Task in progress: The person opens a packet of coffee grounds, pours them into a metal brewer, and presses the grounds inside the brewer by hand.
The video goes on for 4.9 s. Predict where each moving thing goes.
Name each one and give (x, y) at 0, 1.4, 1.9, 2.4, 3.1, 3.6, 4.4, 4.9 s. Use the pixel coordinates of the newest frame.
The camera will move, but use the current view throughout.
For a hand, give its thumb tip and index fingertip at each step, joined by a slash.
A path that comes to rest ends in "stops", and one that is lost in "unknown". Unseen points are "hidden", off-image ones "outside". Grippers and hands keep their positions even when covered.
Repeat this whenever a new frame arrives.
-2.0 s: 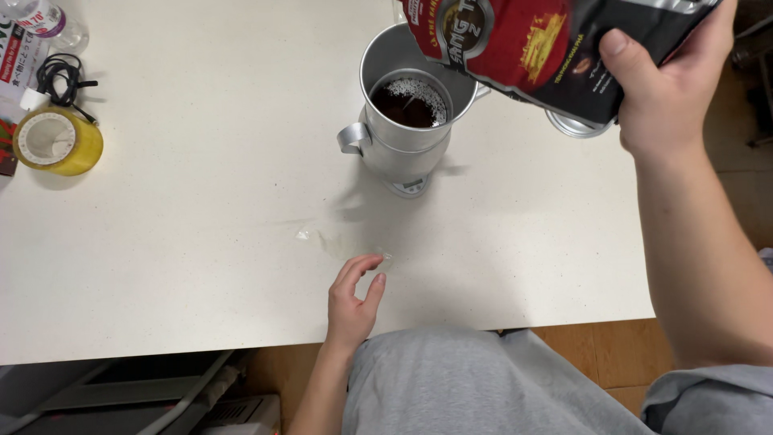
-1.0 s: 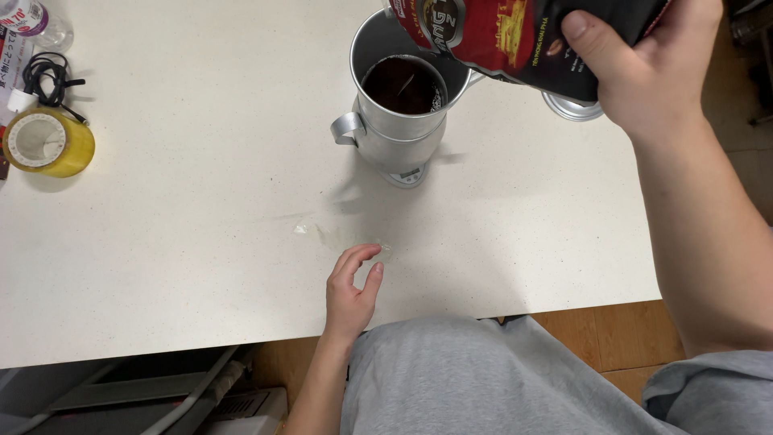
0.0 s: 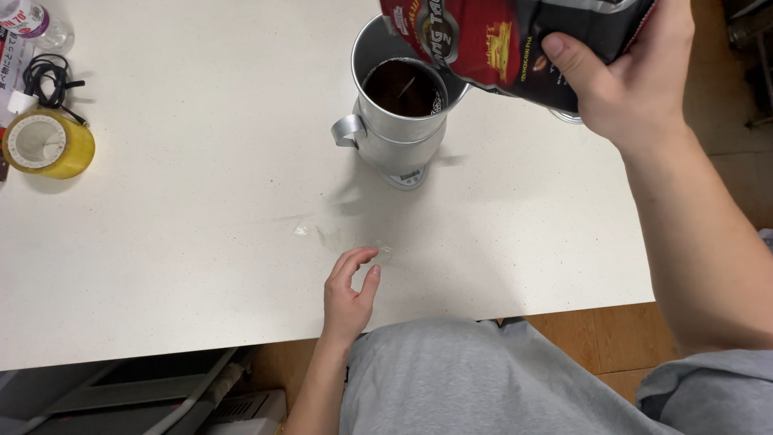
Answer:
red and black coffee packet: (505, 42) (526, 36) (501, 42) (505, 44) (503, 42) (508, 41) (517, 41) (511, 41)
right hand: (565, 55)/(598, 12) (577, 43)/outside (550, 49)/outside (560, 47)/outside (554, 44)/(591, 9) (563, 42)/outside (583, 45)/(620, 12) (571, 45)/(610, 5)

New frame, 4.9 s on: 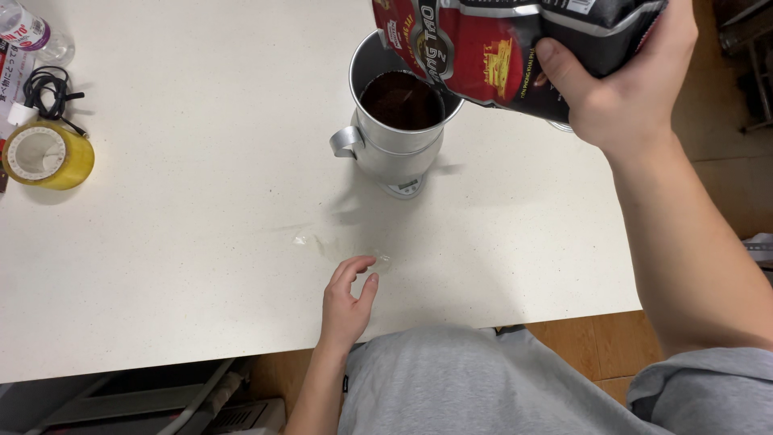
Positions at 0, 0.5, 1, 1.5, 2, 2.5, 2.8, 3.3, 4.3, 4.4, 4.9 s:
red and black coffee packet: (505, 53) (510, 46) (513, 47) (506, 50) (517, 40) (512, 37) (506, 43) (504, 37) (500, 41) (500, 41) (507, 42)
right hand: (564, 57)/(601, 20) (570, 50)/(604, 24) (579, 50)/(619, 13) (562, 50)/(596, 12) (579, 43)/(608, 14) (574, 45)/(606, 9) (569, 44)/(599, 13) (578, 42)/(611, 13) (576, 43)/(607, 22) (576, 44)/(607, 23) (562, 46)/(591, 29)

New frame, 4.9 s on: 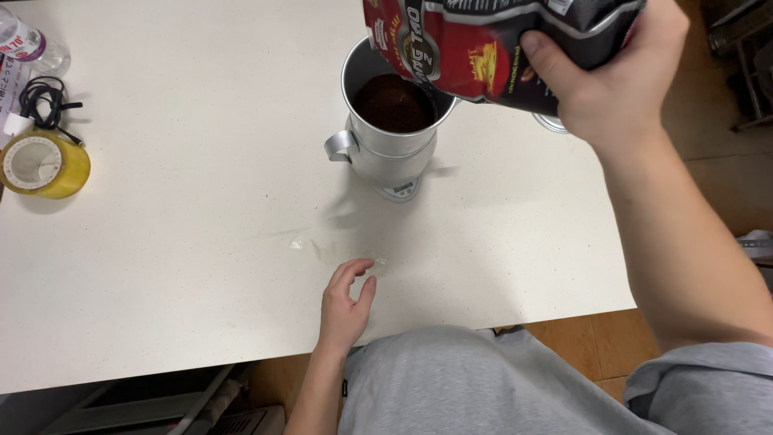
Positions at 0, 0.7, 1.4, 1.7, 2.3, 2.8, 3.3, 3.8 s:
red and black coffee packet: (493, 46) (489, 41) (471, 51) (468, 53) (472, 50) (467, 55) (453, 51) (485, 53)
right hand: (547, 49)/(574, 33) (550, 44)/(571, 26) (529, 45)/(553, 24) (507, 52)/(546, 24) (527, 49)/(555, 31) (511, 45)/(537, 22) (499, 46)/(520, 14) (536, 45)/(560, 29)

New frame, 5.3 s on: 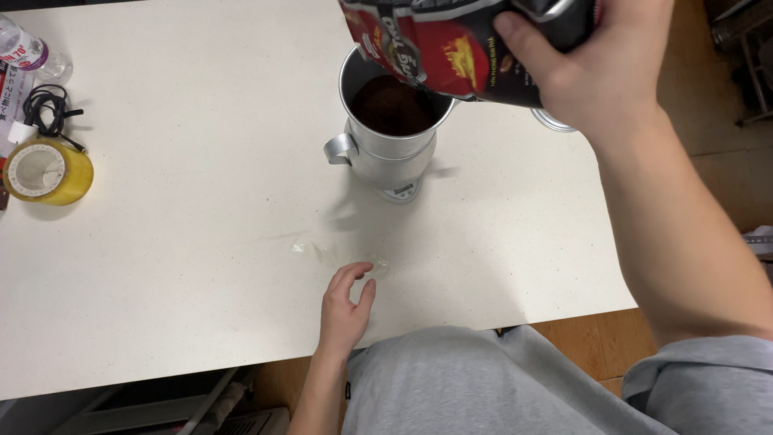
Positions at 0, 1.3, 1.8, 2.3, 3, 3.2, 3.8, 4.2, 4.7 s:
red and black coffee packet: (466, 43) (466, 52) (457, 47) (455, 47) (456, 54) (448, 52) (437, 46) (448, 41) (446, 39)
right hand: (523, 36)/(546, 17) (528, 34)/(542, 21) (524, 37)/(530, 23) (510, 41)/(533, 19) (497, 43)/(520, 17) (508, 41)/(515, 16) (505, 35)/(508, 14) (496, 27)/(511, 6) (520, 26)/(518, 12)

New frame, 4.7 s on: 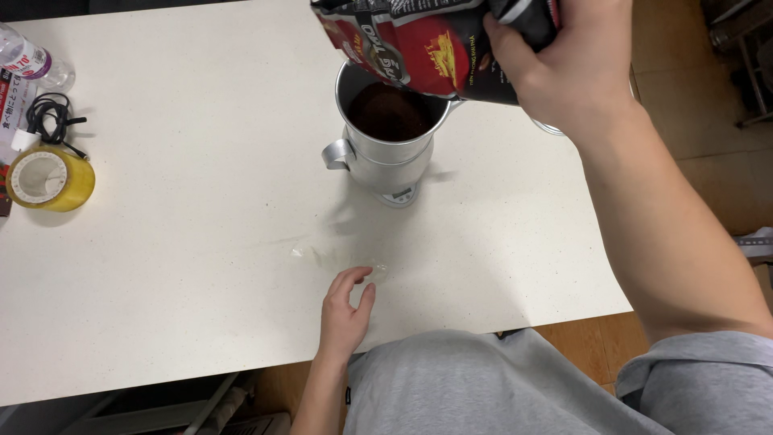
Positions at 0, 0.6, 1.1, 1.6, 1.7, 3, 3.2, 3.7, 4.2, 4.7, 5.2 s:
red and black coffee packet: (440, 43) (479, 44) (467, 48) (466, 50) (467, 51) (480, 56) (512, 37) (537, 47) (535, 44) (536, 42) (533, 47)
left hand: (371, 285)/(370, 270) (373, 286)/(372, 270) (374, 285)/(373, 269) (374, 285)/(372, 270) (373, 286)/(371, 270) (368, 144)/(366, 119) (387, 116)/(388, 110) (380, 115)/(383, 121) (385, 121)/(388, 126) (384, 128)/(385, 131) (386, 133)/(386, 138)
right hand: (513, 30)/(510, 16) (540, 25)/(564, 22) (531, 30)/(545, 7) (538, 36)/(549, 7) (543, 40)/(553, 6) (534, 62)/(575, 10) (567, 52)/(612, 15) (605, 55)/(647, 31) (601, 59)/(645, 33) (601, 57)/(644, 31) (598, 61)/(637, 31)

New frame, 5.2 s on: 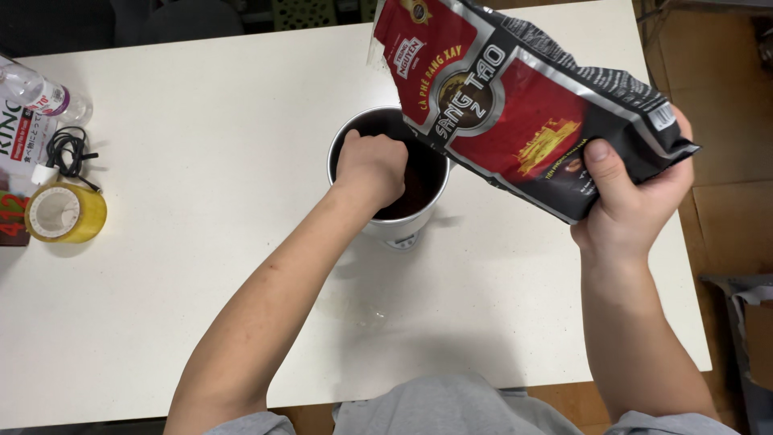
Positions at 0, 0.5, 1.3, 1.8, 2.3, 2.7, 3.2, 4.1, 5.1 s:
red and black coffee packet: (529, 116) (516, 119) (491, 104) (450, 45) (430, 46) (434, 50) (503, 97) (504, 248) (514, 316)
left hand: (386, 178)/(386, 183) (387, 173)/(384, 177) (410, 180)/(382, 184) (413, 98)/(372, 13) (429, 97)/outside (435, 95)/outside (379, 125)/(387, 118) (505, 299)/(472, 259) (490, 319)/(484, 315)
right hand: (596, 140)/(641, 105) (575, 135)/(628, 104) (552, 101)/(594, 63) (507, 25)/(512, 14) (438, 15)/(455, 1) (452, 21)/outside (596, 118)/(575, 107) (505, 276)/(484, 261) (528, 301)/(516, 289)

